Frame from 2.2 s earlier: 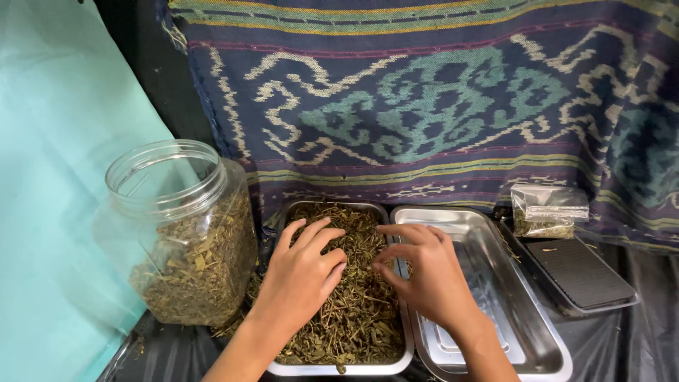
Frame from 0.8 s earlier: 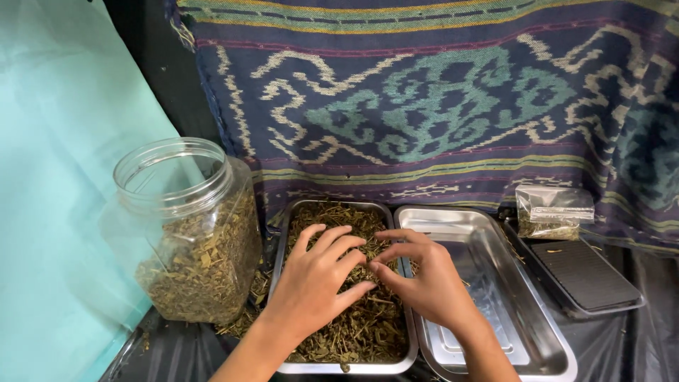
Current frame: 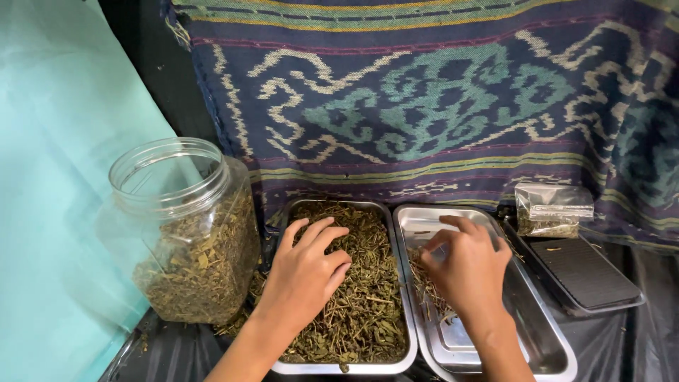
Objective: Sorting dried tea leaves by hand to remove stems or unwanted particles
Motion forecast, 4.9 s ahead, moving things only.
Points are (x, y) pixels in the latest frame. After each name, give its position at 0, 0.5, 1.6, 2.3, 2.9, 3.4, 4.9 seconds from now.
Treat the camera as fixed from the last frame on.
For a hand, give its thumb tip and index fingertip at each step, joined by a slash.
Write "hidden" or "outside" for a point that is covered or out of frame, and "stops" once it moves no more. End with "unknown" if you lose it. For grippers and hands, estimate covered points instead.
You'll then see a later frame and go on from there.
left hand: (346, 268)/(349, 261) (348, 270)/(351, 264) (353, 269)/(356, 259) (335, 256)/(338, 251) (346, 263)/(347, 259) (357, 269)/(356, 259) (337, 258)/(338, 259)
right hand: (425, 255)/(425, 252) (382, 280)/(381, 273) (374, 275)/(367, 268) (432, 246)/(431, 247) (373, 278)/(369, 272) (360, 269)/(360, 266) (414, 261)/(412, 252)

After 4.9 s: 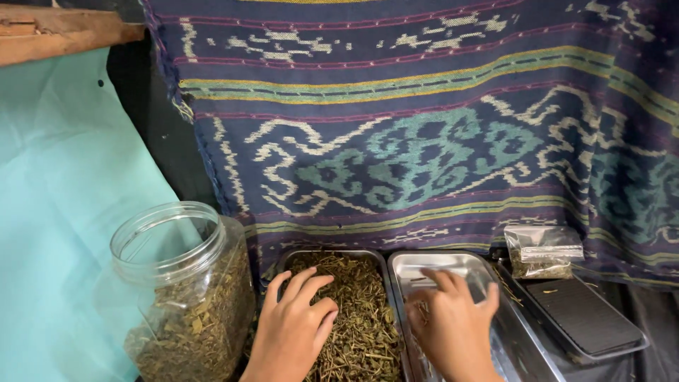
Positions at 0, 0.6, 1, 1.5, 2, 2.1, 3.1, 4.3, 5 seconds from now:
thin dried tea stem: hidden hidden hidden hidden (326, 377) (333, 352) (350, 312) hidden hidden
left hand: (333, 314)/(334, 314) (336, 318)/(336, 315) (333, 318)/(334, 315) (322, 308)/(320, 301) (317, 306)/(316, 301) (322, 304)/(322, 300) (349, 315)/(348, 309) (333, 315)/(334, 307) (339, 315)/(337, 310)
right hand: (410, 312)/(409, 303) (376, 349)/(375, 348) (423, 307)/(423, 306) (336, 380)/(319, 360) (329, 376)/(331, 370) (336, 357)/(336, 353) (353, 317)/(352, 307) (397, 315)/(399, 307) (367, 329)/(364, 328)

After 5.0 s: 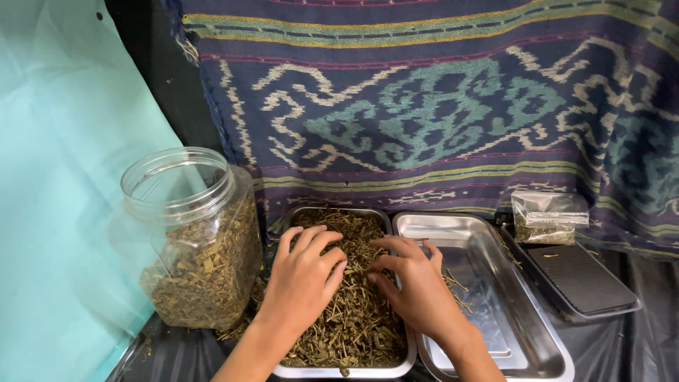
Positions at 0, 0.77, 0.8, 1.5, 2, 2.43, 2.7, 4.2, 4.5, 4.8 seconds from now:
left hand: (345, 264)/(343, 260) (347, 267)/(347, 260) (348, 267)/(347, 260) (345, 266)/(345, 258) (346, 265)/(345, 259) (355, 267)/(357, 257) (367, 276)/(365, 254) (220, 187)/(224, 185) (363, 264)/(366, 245) (372, 294)/(363, 272)
right hand: (371, 278)/(368, 278) (369, 285)/(368, 280) (367, 287)/(366, 281) (366, 324)/(387, 317) (387, 339)/(388, 330) (375, 280)/(373, 281) (373, 274)/(371, 271) (363, 285)/(361, 279) (370, 289)/(366, 279) (380, 282)/(377, 277)

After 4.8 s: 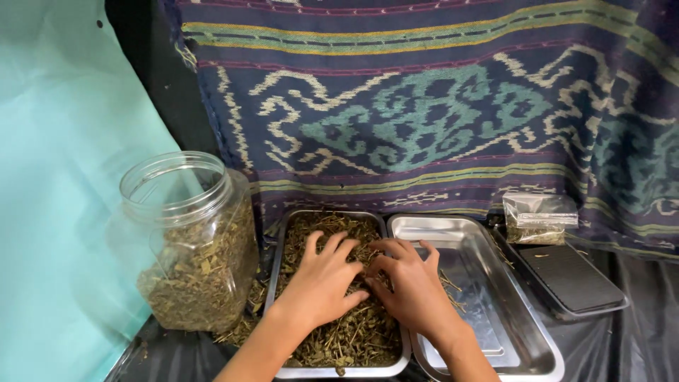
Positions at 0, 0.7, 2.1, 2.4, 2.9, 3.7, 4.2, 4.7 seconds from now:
left hand: (366, 295)/(357, 274) (337, 267)/(335, 258) (339, 268)/(342, 261) (343, 270)/(344, 263) (347, 271)/(347, 262) (342, 288)/(334, 282) (354, 277)/(350, 269) (333, 262)/(333, 258)
right hand: (373, 283)/(371, 278) (345, 304)/(342, 283) (360, 276)/(356, 262) (361, 276)/(357, 266) (367, 269)/(365, 265) (384, 261)/(390, 261) (361, 277)/(360, 271) (420, 254)/(421, 252)

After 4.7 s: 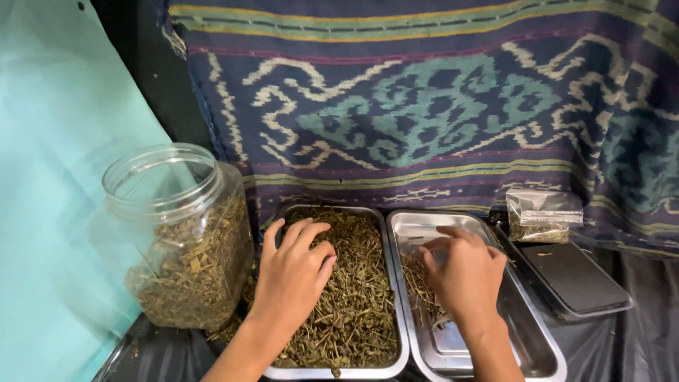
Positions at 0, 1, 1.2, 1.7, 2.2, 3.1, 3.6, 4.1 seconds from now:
small dried tea leaf: hidden hidden hidden (352, 269) (351, 264) (333, 232) hidden hidden
left hand: (332, 259)/(331, 255) (335, 261)/(336, 257) (336, 262)/(336, 257) (348, 274)/(350, 263) (348, 268)/(347, 256) (329, 238)/(331, 226) (207, 169)/(199, 155) (357, 270)/(362, 257)
right hand: (422, 252)/(423, 251) (357, 286)/(361, 284) (343, 303)/(346, 288) (355, 279)/(352, 272) (355, 280)/(352, 262) (361, 272)/(360, 267) (363, 276)/(359, 271) (369, 277)/(366, 275)

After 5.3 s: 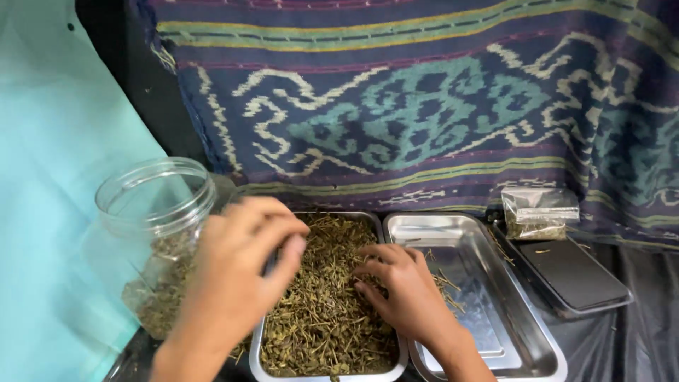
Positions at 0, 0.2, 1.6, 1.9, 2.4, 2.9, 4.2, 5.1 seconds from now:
left hand: (302, 242)/(307, 229) (323, 298)/(328, 270) (269, 216)/(259, 222) (148, 183)/(144, 179) (343, 248)/(343, 242) (334, 276)/(332, 272) (349, 284)/(344, 264) (327, 270)/(328, 264)
right hand: (357, 287)/(354, 277) (357, 288)/(354, 277) (354, 295)/(351, 280) (354, 296)/(351, 279) (356, 296)/(351, 279) (348, 302)/(354, 289) (359, 273)/(357, 268) (405, 254)/(399, 248)

